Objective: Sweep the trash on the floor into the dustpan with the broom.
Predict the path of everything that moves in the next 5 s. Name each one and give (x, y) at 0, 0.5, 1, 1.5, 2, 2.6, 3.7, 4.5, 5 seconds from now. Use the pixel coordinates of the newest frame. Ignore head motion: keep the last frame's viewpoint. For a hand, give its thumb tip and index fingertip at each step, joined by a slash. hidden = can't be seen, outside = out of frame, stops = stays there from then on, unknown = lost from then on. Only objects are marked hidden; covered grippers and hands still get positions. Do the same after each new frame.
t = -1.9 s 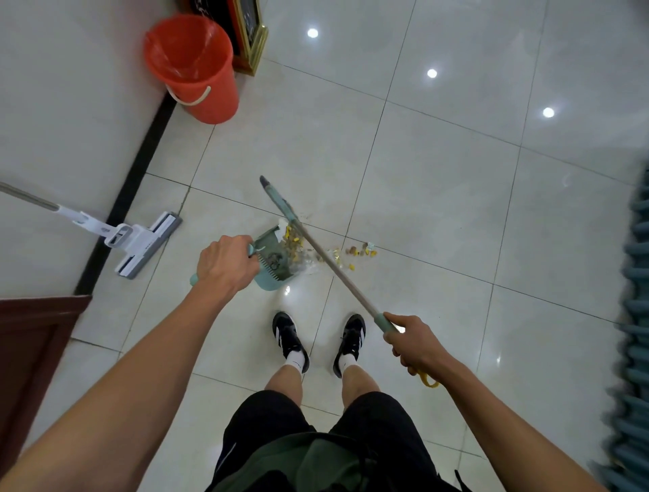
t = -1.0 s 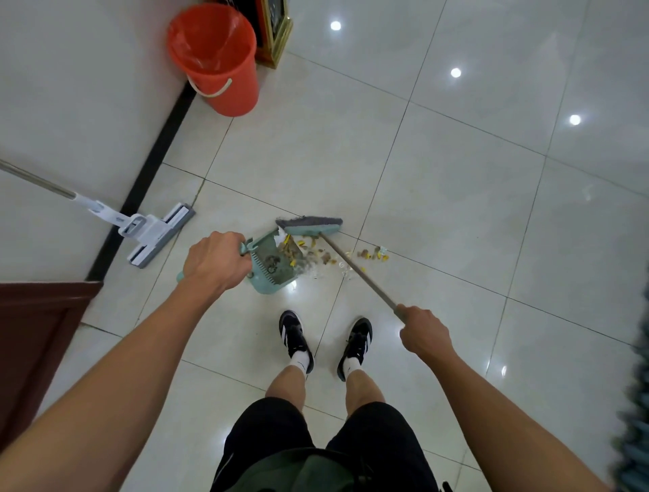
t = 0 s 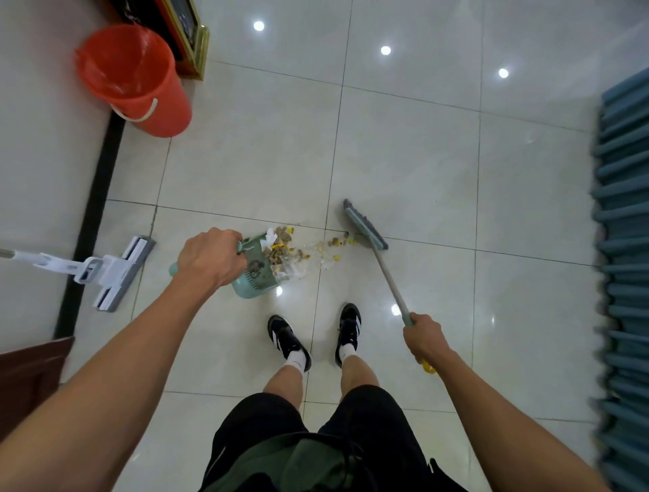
teal broom with metal handle: (381, 264) (320, 279) (284, 283) (293, 271) (354, 256) (332, 225) (324, 206) (360, 182) (341, 175)
teal long-handled dustpan: (258, 266) (261, 264) (244, 272) (238, 282) (291, 292) (298, 290) (337, 260) (400, 256) (382, 250)
pile of paper and wrapper scraps: (291, 254) (280, 252) (250, 265) (241, 275) (290, 280) (293, 282) (334, 252) (398, 250) (379, 244)
left hand: (240, 254)/(234, 255) (241, 257)/(238, 257) (223, 266)/(218, 267) (207, 294)/(203, 293) (256, 331)/(257, 342) (272, 331)/(273, 340) (333, 301)/(339, 310) (395, 287)/(400, 290) (378, 281)/(384, 283)
right hand: (412, 328)/(410, 319) (349, 335)/(343, 335) (331, 336)/(326, 324) (361, 323)/(350, 310) (425, 303)/(412, 280) (407, 248)/(391, 235) (373, 198)/(370, 204) (432, 167)/(410, 164) (418, 148)/(400, 155)

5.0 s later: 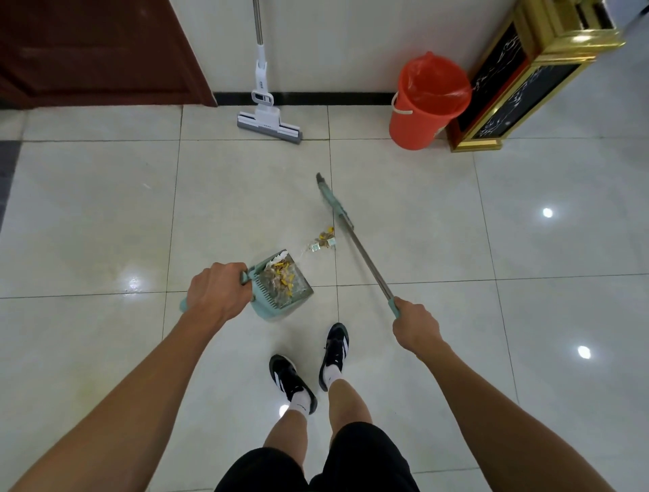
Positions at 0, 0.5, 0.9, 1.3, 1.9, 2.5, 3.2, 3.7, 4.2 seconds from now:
teal broom with metal handle: (358, 246) (341, 269) (315, 301) (313, 320) (302, 294) (264, 287) (328, 309) (351, 290) (344, 285)
teal long-handled dustpan: (278, 285) (276, 279) (266, 292) (251, 311) (214, 318) (202, 333) (250, 335) (279, 338) (275, 335)
pile of paper and wrapper scraps: (281, 277) (278, 272) (268, 284) (254, 305) (215, 307) (204, 325) (250, 327) (282, 330) (277, 327)
left hand: (243, 282)/(242, 288) (239, 272)/(236, 278) (238, 289)/(235, 294) (215, 313)/(210, 322) (177, 339)/(179, 349) (161, 354)/(158, 368) (216, 350)/(214, 351) (247, 349)/(242, 350) (241, 339)/(238, 339)
right hand: (406, 321)/(397, 307) (393, 330)/(390, 319) (376, 365)/(371, 346) (388, 383)/(381, 363) (366, 363)/(363, 345) (297, 329)/(299, 334) (381, 354)/(376, 342) (426, 362)/(424, 359) (415, 354)/(406, 340)

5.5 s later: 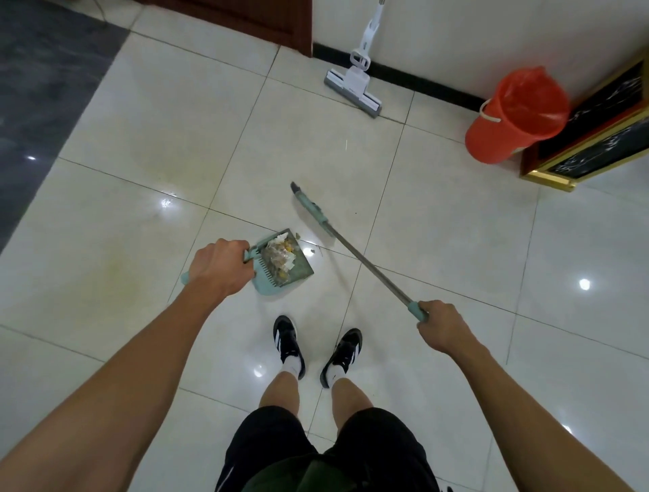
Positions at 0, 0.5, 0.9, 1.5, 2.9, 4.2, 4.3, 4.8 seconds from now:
teal broom with metal handle: (352, 250) (341, 293) (343, 276) (322, 256) (307, 325) (289, 340) (297, 333) (370, 270)
teal long-handled dustpan: (279, 263) (280, 269) (276, 278) (267, 288) (246, 327) (223, 348) (224, 347) (287, 307)
pile of paper and wrapper scraps: (281, 255) (280, 264) (278, 270) (268, 282) (243, 321) (222, 340) (223, 339) (289, 298)
left hand: (246, 262)/(243, 263) (248, 272)/(247, 274) (237, 283)/(233, 287) (235, 301)/(232, 304) (211, 328)/(209, 330) (184, 350)/(183, 352) (187, 351)/(186, 354) (249, 303)/(243, 313)
right hand: (426, 324)/(418, 312) (402, 352)/(398, 336) (418, 342)/(412, 323) (394, 306)/(382, 293) (375, 372)/(370, 360) (361, 386)/(356, 382) (368, 388)/(365, 379) (422, 350)/(418, 332)

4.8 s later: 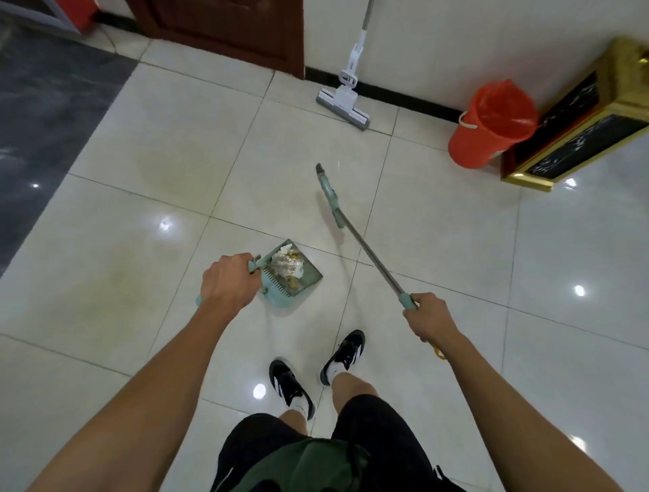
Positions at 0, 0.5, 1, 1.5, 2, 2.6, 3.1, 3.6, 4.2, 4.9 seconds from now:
teal broom with metal handle: (362, 243) (399, 207) (391, 181) (388, 187) (409, 178) (403, 202) (428, 179) (461, 148) (480, 94) (549, 94)
teal long-handled dustpan: (288, 274) (346, 216) (347, 173) (349, 167) (360, 182) (357, 185) (368, 174) (408, 138) (431, 84) (495, 66)
pile of paper and wrapper scraps: (289, 266) (349, 210) (348, 166) (349, 163) (360, 176) (358, 179) (369, 169) (410, 132) (433, 80) (498, 61)
left hand: (253, 270)/(248, 279) (318, 210)/(313, 218) (325, 163)/(321, 169) (327, 161)/(321, 164) (335, 173)/(331, 178) (330, 172)/(326, 177) (340, 151)/(332, 159) (379, 122)/(370, 130) (407, 80)/(400, 86) (473, 53)/(466, 57)
right hand: (411, 311)/(408, 298) (445, 276)/(438, 270) (426, 243)/(422, 239) (438, 231)/(431, 232) (454, 238)/(448, 237) (457, 251)/(449, 246) (465, 236)/(459, 232) (488, 208)/(480, 203) (510, 133)/(502, 137) (575, 135)/(570, 131)

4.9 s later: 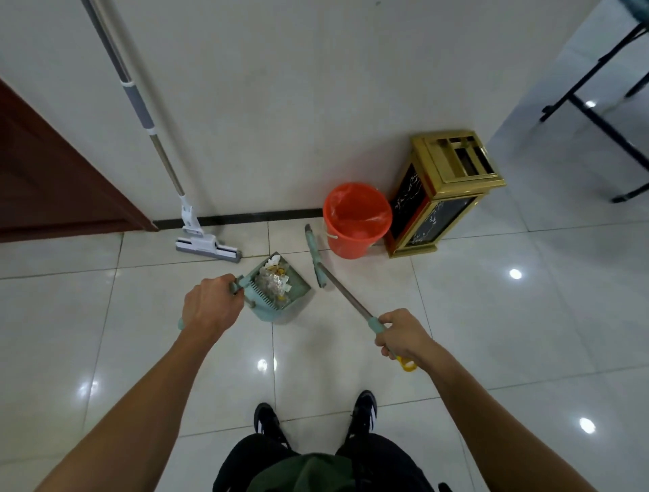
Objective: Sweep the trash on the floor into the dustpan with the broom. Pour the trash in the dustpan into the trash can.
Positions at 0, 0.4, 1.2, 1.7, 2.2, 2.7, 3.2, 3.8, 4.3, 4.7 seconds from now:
teal broom with metal handle: (343, 291) (379, 284) (439, 300) (512, 273) (542, 250) (545, 247) (531, 242) (509, 229) (503, 224) (500, 215)
teal long-handled dustpan: (273, 287) (309, 292) (337, 301) (421, 249) (471, 227) (472, 202) (466, 201) (457, 199) (454, 189) (452, 183)
pile of paper and wrapper scraps: (274, 280) (311, 284) (341, 293) (429, 241) (480, 219) (482, 195) (476, 197) (467, 198) (462, 190) (461, 187)
left hand: (240, 287)/(233, 296) (271, 291)/(265, 300) (289, 312)/(278, 312) (374, 269)/(366, 277) (437, 239)/(425, 242) (447, 217)/(437, 220) (452, 218)/(443, 215) (449, 217)/(444, 210) (449, 210)/(445, 204) (440, 213)/(440, 211)
right hand: (381, 344)/(381, 323) (436, 337)/(425, 313) (502, 391)/(491, 350) (579, 363)/(563, 325) (597, 322)/(581, 290) (598, 326)/(583, 295) (581, 320)/(568, 291) (559, 309)/(550, 280) (557, 304)/(548, 277) (561, 299)/(548, 273)

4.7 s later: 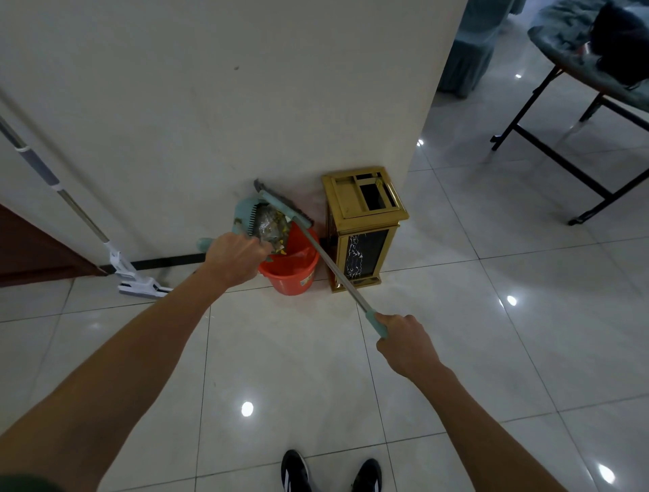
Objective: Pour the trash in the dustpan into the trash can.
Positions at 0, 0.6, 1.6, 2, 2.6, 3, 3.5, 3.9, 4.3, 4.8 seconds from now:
teal broom with metal handle: (321, 254) (326, 254) (326, 258) (327, 263) (329, 269) (329, 266) (311, 253) (275, 240) (278, 248) (293, 247)
teal long-handled dustpan: (262, 225) (266, 224) (265, 228) (261, 228) (264, 231) (277, 236) (278, 239) (272, 244) (284, 242) (287, 242)
pile of paper and wrapper scraps: (273, 228) (278, 231) (292, 262) (292, 262) (292, 262) hidden hidden hidden hidden hidden
left hand: (250, 255)/(253, 252) (254, 262)/(260, 263) (259, 265)/(263, 269) (260, 267)/(263, 271) (263, 278)/(267, 282) (270, 281)/(272, 285) (244, 298)/(251, 303) (243, 300)/(248, 305) (254, 298)/(257, 300) (250, 301)/(270, 296)
right hand: (380, 337)/(374, 309) (384, 338)/(378, 313) (384, 346)/(378, 320) (383, 352)/(378, 327) (381, 359)/(378, 330) (383, 358)/(379, 330) (377, 351)/(376, 320) (349, 331)/(347, 299) (344, 326)/(342, 297) (358, 333)/(357, 302)

